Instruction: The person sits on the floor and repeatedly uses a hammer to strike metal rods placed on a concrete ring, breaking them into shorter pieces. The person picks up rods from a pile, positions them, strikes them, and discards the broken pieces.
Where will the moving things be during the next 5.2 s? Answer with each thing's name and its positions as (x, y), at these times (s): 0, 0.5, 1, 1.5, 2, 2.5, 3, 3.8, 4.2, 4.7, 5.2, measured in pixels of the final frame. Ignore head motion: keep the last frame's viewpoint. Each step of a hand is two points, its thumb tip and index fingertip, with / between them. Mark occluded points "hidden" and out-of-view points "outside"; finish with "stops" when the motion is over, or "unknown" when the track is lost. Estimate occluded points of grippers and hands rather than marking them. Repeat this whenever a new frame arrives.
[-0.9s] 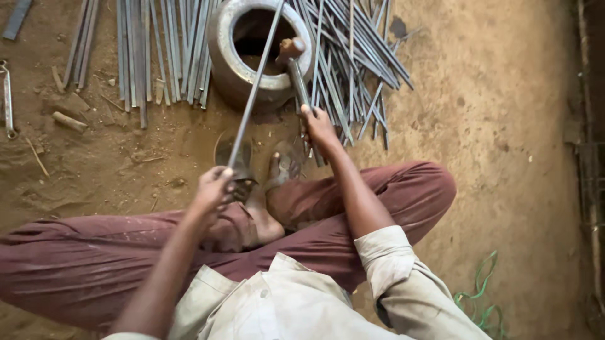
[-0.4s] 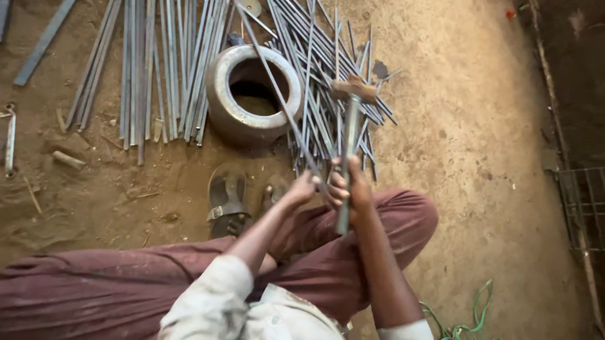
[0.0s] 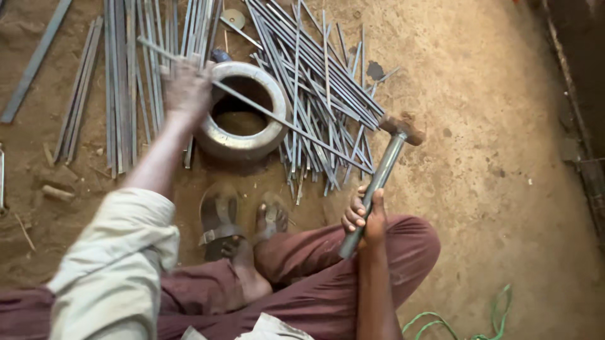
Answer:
hammer with metal handle: (383, 172) (346, 169) (322, 180) (318, 174) (410, 95) (302, 117) (333, 85) (339, 79) (433, 89) (357, 61) (303, 116)
long thin metal rod: (255, 106) (247, 129) (249, 128) (240, 125) (175, 163) (176, 175) (168, 162) (175, 157) (208, 136) (199, 143) (189, 144)
left hand: (213, 80)/(213, 65) (162, 152)/(160, 154) (250, 216)/(256, 216) (204, 217)/(204, 220) (78, 233)/(70, 257) (78, 240)/(68, 262) (64, 235)/(46, 258) (74, 231)/(64, 241) (136, 211)/(125, 218) (112, 218)/(99, 227) (108, 215)/(97, 221)
right hand: (383, 191)/(363, 190) (349, 195)/(331, 197) (328, 188)/(314, 194) (325, 184)/(311, 190) (371, 148)/(364, 134) (296, 129)/(297, 138) (317, 113)/(317, 120) (321, 110)/(320, 108) (356, 133)/(376, 96) (317, 104)/(323, 94) (296, 138)/(298, 147)

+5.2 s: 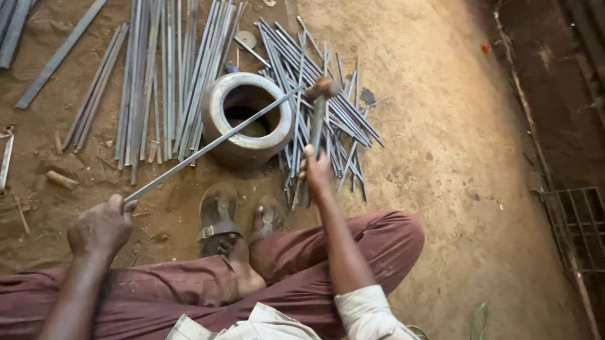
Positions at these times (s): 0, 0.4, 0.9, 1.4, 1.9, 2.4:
hammer with metal handle: (317, 127) (298, 147) (301, 148) (276, 150) (263, 130) (263, 130)
long thin metal rod: (213, 144) (223, 134) (226, 127) (244, 103) (272, 123) (327, 120)
left hand: (133, 200)/(120, 207) (150, 195)/(139, 201) (164, 195)/(157, 202) (211, 193)/(208, 189) (296, 247)/(301, 236) (269, 212)/(263, 196)
right hand: (308, 147)/(308, 156) (292, 161)/(299, 165) (287, 163)/(291, 168) (271, 173)/(274, 153) (293, 155)/(279, 147) (311, 148)/(303, 150)

